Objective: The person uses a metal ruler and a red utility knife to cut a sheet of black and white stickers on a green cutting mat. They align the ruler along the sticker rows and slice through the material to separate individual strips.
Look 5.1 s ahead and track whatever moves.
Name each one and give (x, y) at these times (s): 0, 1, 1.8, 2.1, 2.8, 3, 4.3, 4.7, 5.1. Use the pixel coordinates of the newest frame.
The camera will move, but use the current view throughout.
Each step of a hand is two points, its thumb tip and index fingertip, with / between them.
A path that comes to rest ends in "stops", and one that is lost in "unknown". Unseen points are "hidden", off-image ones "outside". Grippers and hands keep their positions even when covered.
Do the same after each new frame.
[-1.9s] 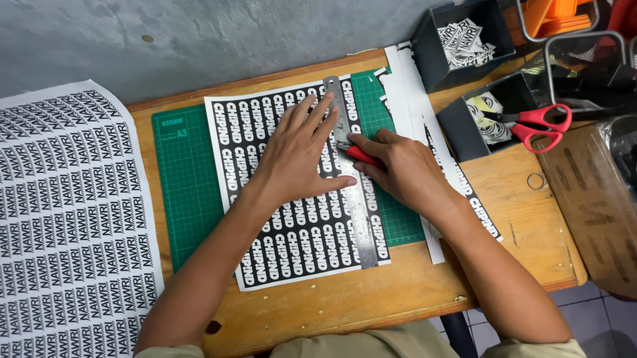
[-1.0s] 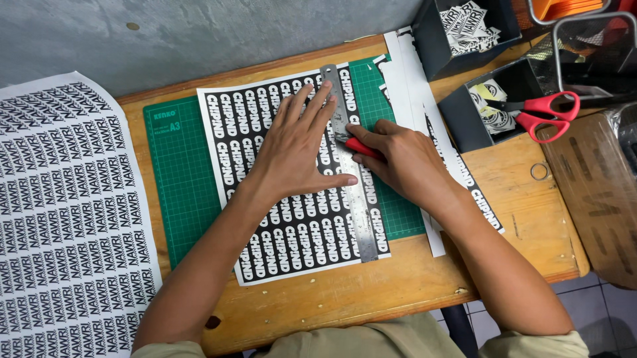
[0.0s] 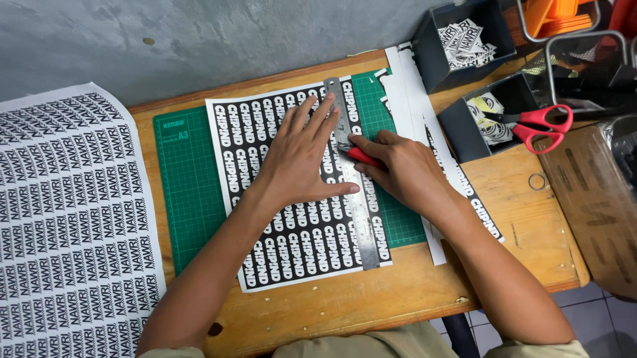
red utility knife: (364, 157) (383, 139) (353, 99) (352, 99) (351, 99) (351, 101) (358, 131) (363, 158) (363, 160)
left hand: (361, 193)/(336, 115) (363, 192)/(339, 114) (358, 192)/(338, 110) (356, 192)/(338, 111) (358, 192)/(339, 112) (359, 193)/(338, 112) (359, 195)/(338, 105) (358, 193)/(338, 106) (361, 182)/(345, 147)
right hand: (360, 166)/(352, 139) (370, 165)/(368, 117) (348, 105)/(346, 74) (348, 105)/(344, 78) (351, 107)/(346, 88) (351, 107)/(345, 90) (359, 141)/(352, 115) (367, 170)/(360, 144) (365, 169)/(358, 141)

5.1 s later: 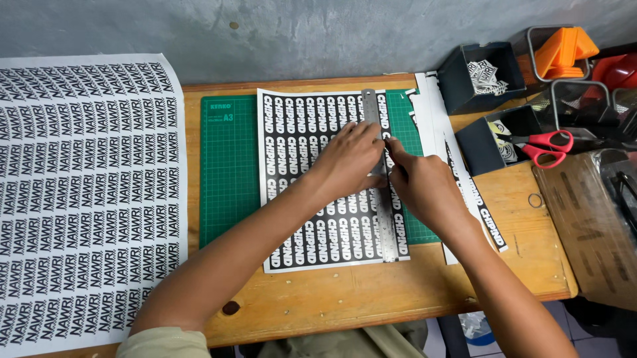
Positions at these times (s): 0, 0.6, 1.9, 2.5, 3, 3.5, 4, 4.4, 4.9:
red utility knife: (394, 162) (398, 192) (402, 234) (405, 250) (407, 262) (412, 269) (450, 224) (409, 151) (409, 148)
left hand: (386, 185)/(374, 152) (382, 197)/(373, 154) (381, 209)/(375, 202) (389, 238)/(383, 201) (392, 240)/(387, 194) (392, 241)/(388, 194) (390, 243)/(378, 196) (389, 194)/(375, 148) (385, 188)/(367, 140)
right hand: (398, 170)/(390, 146) (402, 202)/(393, 173) (407, 244)/(399, 211) (409, 269)/(404, 231) (409, 285)/(404, 243) (412, 294)/(406, 250) (444, 244)/(455, 201) (395, 179)/(414, 136) (390, 175)/(411, 136)

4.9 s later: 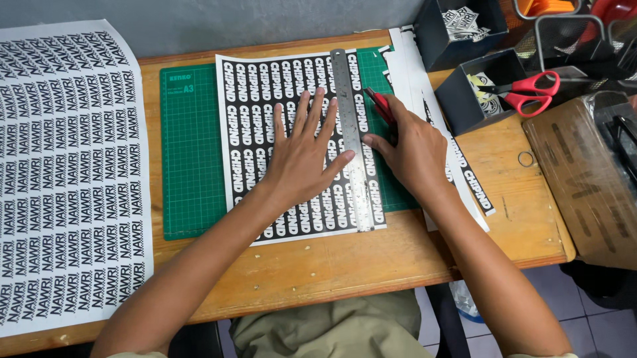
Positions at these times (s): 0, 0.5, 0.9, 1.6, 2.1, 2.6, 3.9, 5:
black and white CHIPND sticker sheet: (298, 145) (301, 146) (300, 145) (289, 133) (296, 131) (298, 144) (300, 125) (302, 121)
left hand: (355, 151)/(335, 101) (244, 82)/(215, 47) (240, 74)/(205, 36) (222, 57)/(188, 30) (254, 56)/(204, 19) (346, 169)/(322, 105) (369, 174)/(352, 121) (376, 197)/(357, 127)
right hand: (365, 140)/(386, 96) (364, 136)/(382, 99) (361, 132)/(384, 101) (363, 131)/(384, 103) (366, 127)/(386, 101) (368, 129)/(385, 101) stops

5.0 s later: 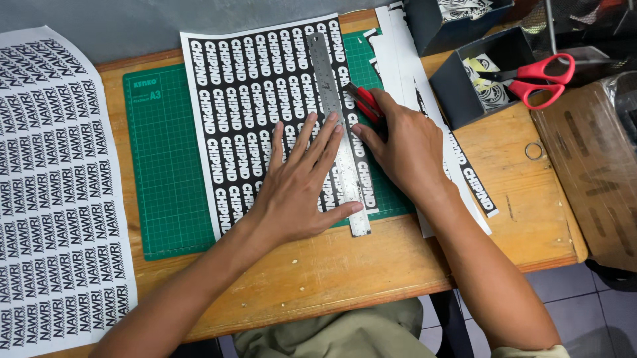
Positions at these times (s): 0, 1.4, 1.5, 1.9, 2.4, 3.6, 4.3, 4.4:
red utility knife: (368, 105) (387, 220) (388, 223) (381, 219) (377, 219) (378, 214) stops
left hand: (365, 207)/(341, 128) (359, 205)/(343, 129) (359, 205)/(343, 129) (359, 207)/(342, 130) (361, 211)/(350, 157) stops
right hand: (359, 130)/(371, 93) (390, 240)/(384, 192) (388, 243)/(384, 196) (385, 240)/(379, 198) (381, 239)/(378, 198) (386, 240)/(377, 197) (382, 242)/(378, 197) (380, 238)/(377, 196)

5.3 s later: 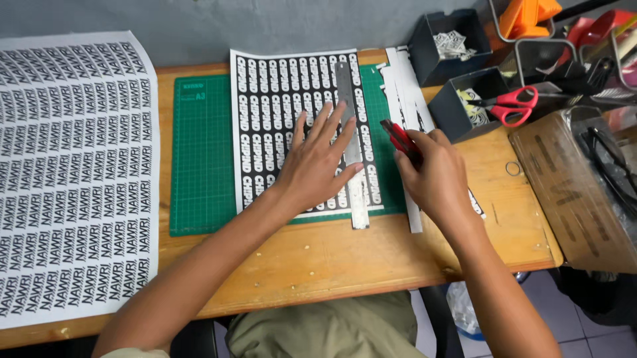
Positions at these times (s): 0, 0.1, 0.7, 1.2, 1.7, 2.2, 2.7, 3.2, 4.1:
red utility knife: (403, 141) (396, 124) (390, 113) (384, 106) (382, 108) (388, 114) (389, 120) (388, 126) (397, 121)
black and white CHIPND sticker sheet: (304, 134) (305, 130) (304, 151) (303, 151) (302, 149) (303, 148) (302, 149) (303, 149) (297, 149)
left hand: (361, 165)/(352, 121) (355, 153)/(343, 108) (353, 155)/(342, 115) (350, 150)/(339, 109) (349, 149)/(353, 117) (347, 144)/(363, 118) (346, 151)/(362, 115) (344, 150)/(353, 107) (344, 151)/(357, 108)
right hand: (399, 155)/(405, 135) (395, 135)/(402, 116) (382, 122)/(394, 93) (363, 134)/(361, 103) (368, 129)/(366, 99) (375, 126)/(377, 94) (388, 136)/(395, 117) (394, 141)/(390, 121) (366, 146)/(367, 146)

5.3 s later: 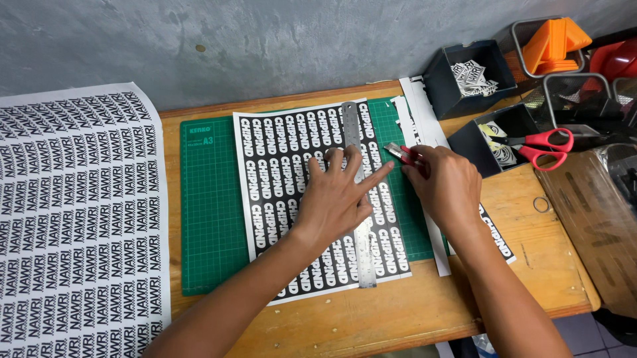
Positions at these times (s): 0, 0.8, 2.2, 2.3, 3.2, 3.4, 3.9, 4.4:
red utility knife: (409, 157) (403, 169) (407, 167) (410, 164) (430, 164) stops
black and white CHIPND sticker sheet: (314, 198) (315, 197) (313, 198) (313, 198) (312, 198) (313, 198) (312, 197) (317, 211)
left hand: (361, 197)/(389, 160) (362, 197)/(387, 160) (362, 197)/(392, 170) (362, 196)/(388, 169) (361, 197)/(392, 167) (364, 196)/(385, 160) (383, 219)/(360, 160) (369, 209)/(358, 159)
right hand: (411, 170)/(413, 154) (400, 181)/(395, 157) (403, 176)/(400, 155) (408, 174)/(407, 152) (394, 202)/(399, 210) (387, 223)/(399, 234) (394, 232)/(408, 239) (388, 200)/(394, 212)

